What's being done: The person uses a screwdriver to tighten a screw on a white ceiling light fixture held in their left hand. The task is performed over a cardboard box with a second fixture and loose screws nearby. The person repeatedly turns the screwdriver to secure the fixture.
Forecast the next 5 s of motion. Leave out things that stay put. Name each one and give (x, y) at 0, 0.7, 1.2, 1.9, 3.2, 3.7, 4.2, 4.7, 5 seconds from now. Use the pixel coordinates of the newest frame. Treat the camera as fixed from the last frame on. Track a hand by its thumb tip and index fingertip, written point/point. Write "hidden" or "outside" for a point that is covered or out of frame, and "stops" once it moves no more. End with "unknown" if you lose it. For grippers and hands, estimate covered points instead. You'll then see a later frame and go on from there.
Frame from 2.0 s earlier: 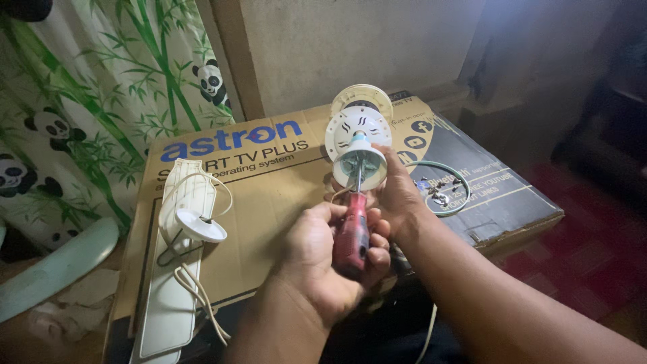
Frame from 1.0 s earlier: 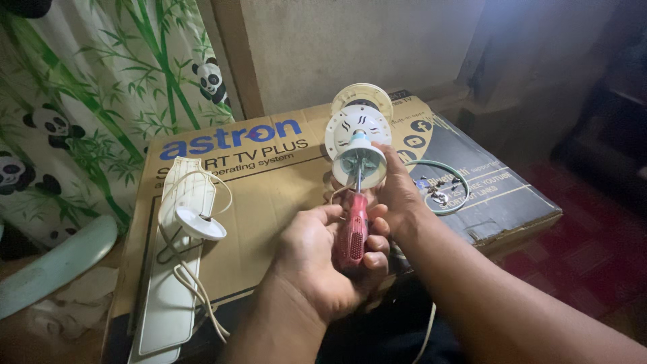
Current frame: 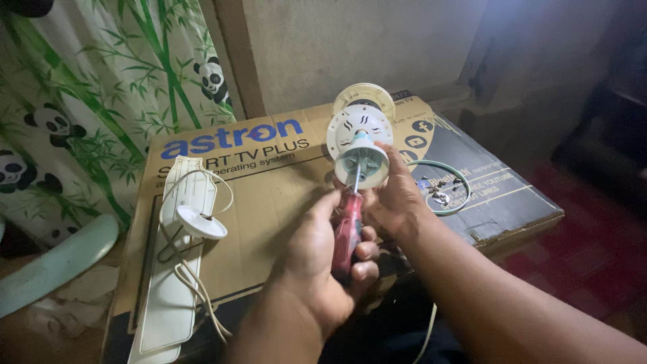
left hand: (336, 192)/(363, 206) (326, 194)/(357, 218) (331, 197)/(358, 213) (337, 207)/(358, 208) (347, 198)/(360, 213) (350, 203)/(369, 215) (347, 207)/(378, 219) (340, 200)/(361, 213) (350, 201)/(356, 216)

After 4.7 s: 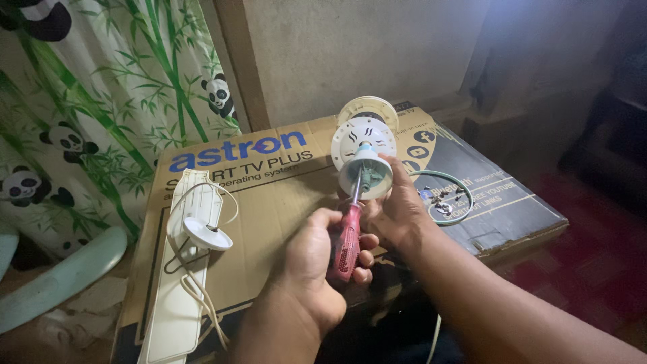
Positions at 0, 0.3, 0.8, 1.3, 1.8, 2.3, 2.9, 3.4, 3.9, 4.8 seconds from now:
red-handled screwdriver: (352, 225) (352, 231) (365, 224) (369, 230) (367, 232) (377, 237) (356, 238) (363, 242) stops
left hand: (342, 212)/(363, 224) (352, 213)/(358, 227) (364, 208)/(374, 220) (380, 202)/(383, 221) (378, 208)/(378, 214) (369, 224)/(393, 232) (349, 233)/(368, 239) (358, 232)/(378, 241) (350, 228)/(386, 242) (362, 224)/(370, 241)
right hand: (385, 153)/(356, 159) (388, 155)/(360, 157) (387, 154)/(354, 164) (386, 152)/(350, 168) (388, 158)/(357, 174) (387, 153)/(350, 172) (388, 158)/(360, 162) (387, 156)/(366, 159) stops

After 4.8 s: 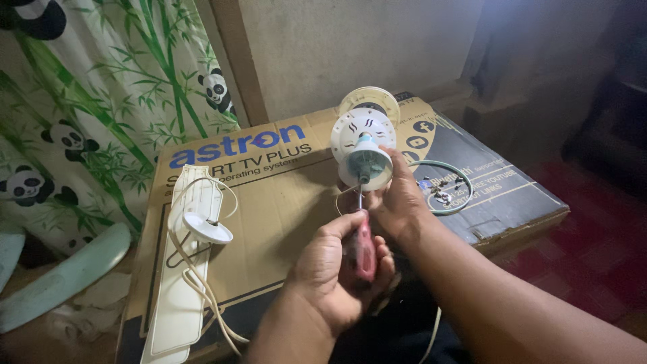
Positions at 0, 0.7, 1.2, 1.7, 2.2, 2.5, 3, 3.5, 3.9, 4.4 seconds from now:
red-handled screwdriver: (363, 234) (366, 253) (364, 254) (361, 254) (363, 249) (364, 248) (369, 250) (370, 251) (365, 253) (363, 250)
left hand: (360, 215)/(368, 233) (358, 243)/(379, 259) (354, 248)/(376, 262) (353, 248)/(372, 262) (355, 239)/(379, 251) (353, 240)/(372, 248) (362, 235)/(379, 249) (364, 234)/(381, 248) (355, 243)/(379, 255) (356, 235)/(377, 247)

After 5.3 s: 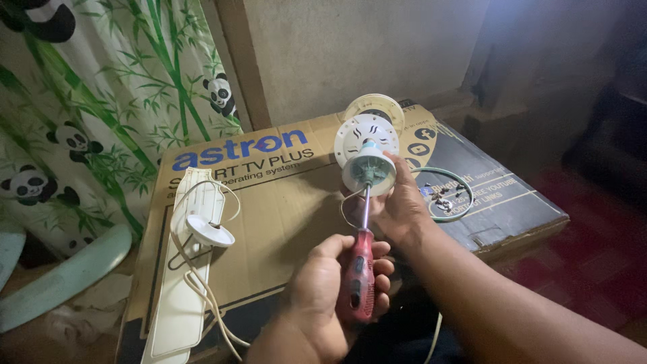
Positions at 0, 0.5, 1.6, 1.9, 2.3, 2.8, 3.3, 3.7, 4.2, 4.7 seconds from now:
left hand: (353, 236)/(380, 248) (364, 229)/(380, 248) (376, 238)/(378, 262) (372, 230)/(382, 242) (385, 242)/(384, 249) (391, 250)/(381, 251) (385, 253)/(372, 244) (367, 234)/(380, 246) (379, 264)/(360, 268) (388, 263)/(380, 267)

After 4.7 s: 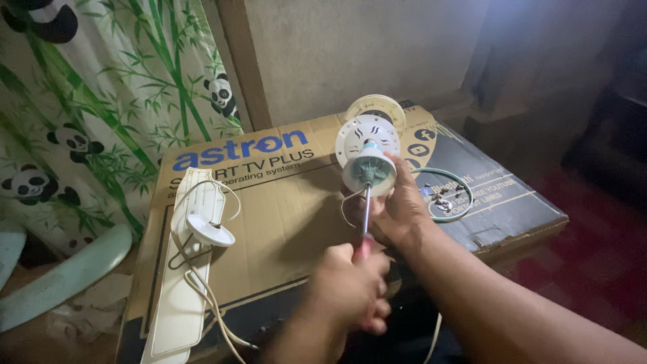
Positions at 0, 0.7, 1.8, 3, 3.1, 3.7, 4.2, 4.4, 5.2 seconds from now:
left hand: (388, 262)/(379, 266) (380, 267)/(368, 273) (403, 258)/(384, 252) (380, 256)/(366, 268) (378, 238)/(386, 254) (378, 225)/(392, 243) (364, 229)/(385, 243) (376, 268)/(364, 278) (358, 223)/(383, 246)
right hand: (390, 152)/(362, 157) (387, 152)/(360, 156) (390, 153)/(360, 158) (388, 151)/(352, 157) (389, 153)/(354, 160) (391, 151)/(354, 161) (389, 156)/(351, 166) (387, 156)/(357, 163) (386, 153)/(354, 161)

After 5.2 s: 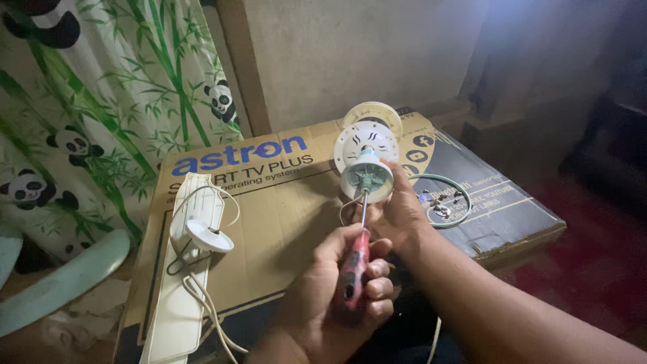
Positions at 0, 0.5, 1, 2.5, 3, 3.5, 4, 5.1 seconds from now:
red-handled screwdriver: (359, 252) (359, 246) (361, 243) (360, 258) (372, 247) (370, 246) (375, 249) (365, 249)
white ceiling fixture with vented housing: (367, 154) (366, 150) (369, 147) (371, 151) (370, 150) (365, 149) (353, 149) (353, 149)
left hand: (359, 227)/(384, 249) (358, 226)/(380, 244) (360, 218)/(384, 239) (374, 259)/(368, 283) (390, 251)/(381, 257) (393, 252)/(383, 258) (371, 237)/(379, 254) (370, 231)/(373, 246)

